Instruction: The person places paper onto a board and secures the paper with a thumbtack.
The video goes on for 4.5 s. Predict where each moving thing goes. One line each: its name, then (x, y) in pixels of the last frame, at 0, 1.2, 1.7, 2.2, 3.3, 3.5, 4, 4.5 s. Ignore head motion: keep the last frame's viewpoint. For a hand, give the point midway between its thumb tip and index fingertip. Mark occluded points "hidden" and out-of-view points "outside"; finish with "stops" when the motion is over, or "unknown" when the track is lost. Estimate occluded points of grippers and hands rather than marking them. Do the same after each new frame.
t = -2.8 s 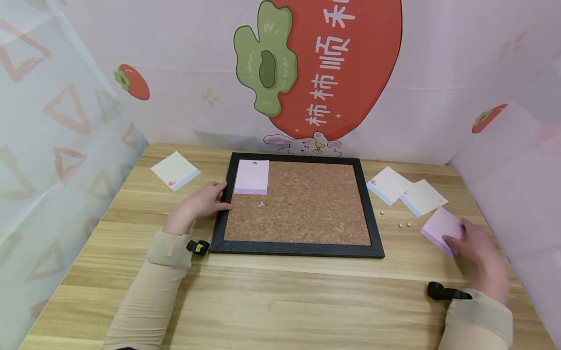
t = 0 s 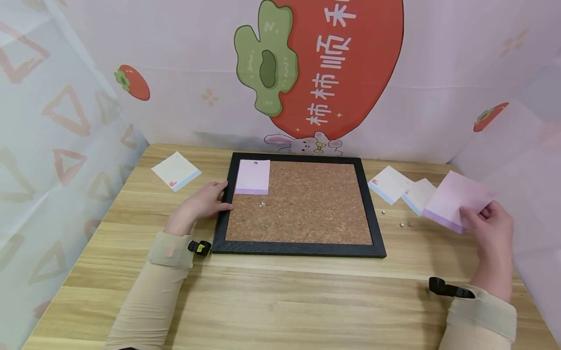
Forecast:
purple note paper: (458, 202) (383, 198) (356, 192) (329, 189) (299, 180) (299, 178) (291, 177) (288, 178)
right hand: (464, 206) (392, 195) (364, 189) (337, 185) (306, 174) (305, 172) (300, 173) (296, 175)

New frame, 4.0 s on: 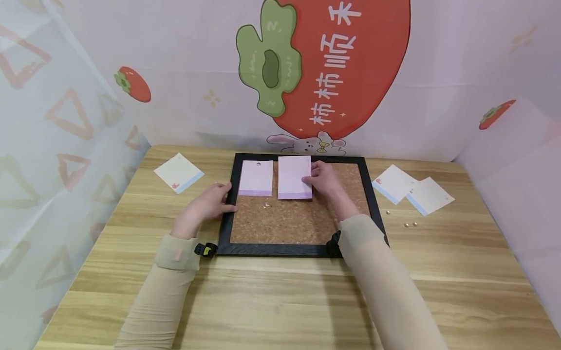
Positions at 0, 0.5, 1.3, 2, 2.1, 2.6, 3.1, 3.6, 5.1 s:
left hand: (229, 195) (229, 195) (229, 195) (229, 195) (229, 195) (229, 195) (229, 194) (211, 180) (210, 181)
right hand: (303, 174) (299, 176) (295, 173) (292, 178) (291, 179) (293, 182) (293, 185) (295, 189) (297, 190)

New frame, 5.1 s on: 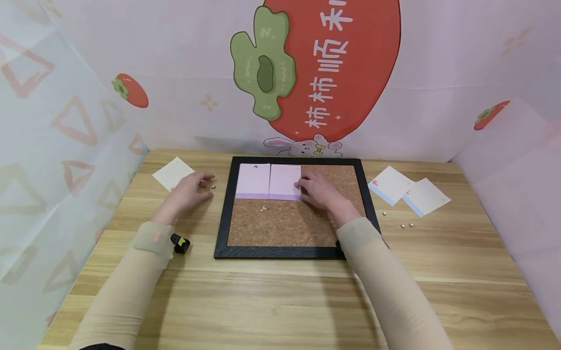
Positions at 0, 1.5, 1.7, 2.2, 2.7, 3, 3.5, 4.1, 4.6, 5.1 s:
silver thumbtack: (213, 187) (214, 188) (214, 189) (215, 188) (219, 188) (219, 188) (223, 188) (222, 190) (226, 185) (230, 181)
left hand: (208, 184) (208, 188) (207, 188) (208, 187) (213, 188) (213, 188) (216, 189) (215, 193) (219, 186) (223, 181)

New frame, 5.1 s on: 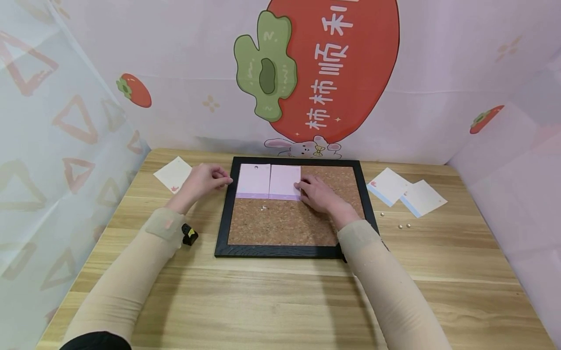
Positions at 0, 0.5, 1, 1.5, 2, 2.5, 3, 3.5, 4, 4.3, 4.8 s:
silver thumbtack: (231, 181) (244, 177) (261, 173) (273, 171) (282, 169) (286, 169) stops
left hand: (225, 181) (239, 177) (256, 174) (269, 170) (278, 167) (282, 168) stops

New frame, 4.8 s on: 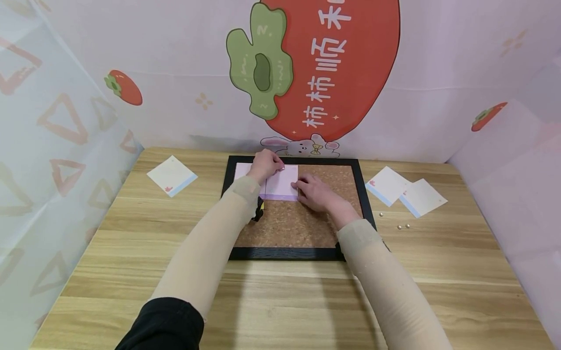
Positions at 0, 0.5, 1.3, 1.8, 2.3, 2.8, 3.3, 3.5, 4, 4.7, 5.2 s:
left hand: (279, 166) (278, 167) (278, 167) (278, 168) (277, 168) (277, 168) (278, 167) (278, 167) (264, 163) (229, 181) (224, 191)

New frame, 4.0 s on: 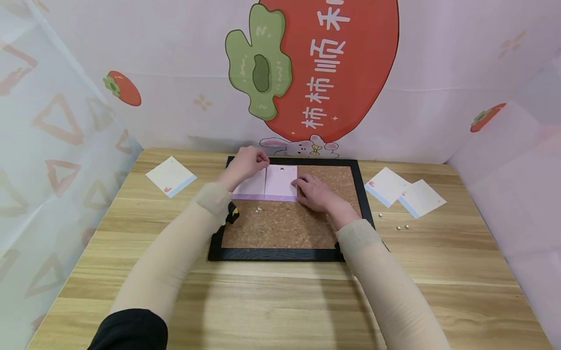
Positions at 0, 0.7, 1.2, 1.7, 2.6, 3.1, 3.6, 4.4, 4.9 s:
left hand: (264, 164) (228, 182) (223, 192) stops
right hand: (290, 192) (291, 192) (292, 195) (302, 204) (366, 197) (392, 187) (398, 187) (396, 189) (395, 185)

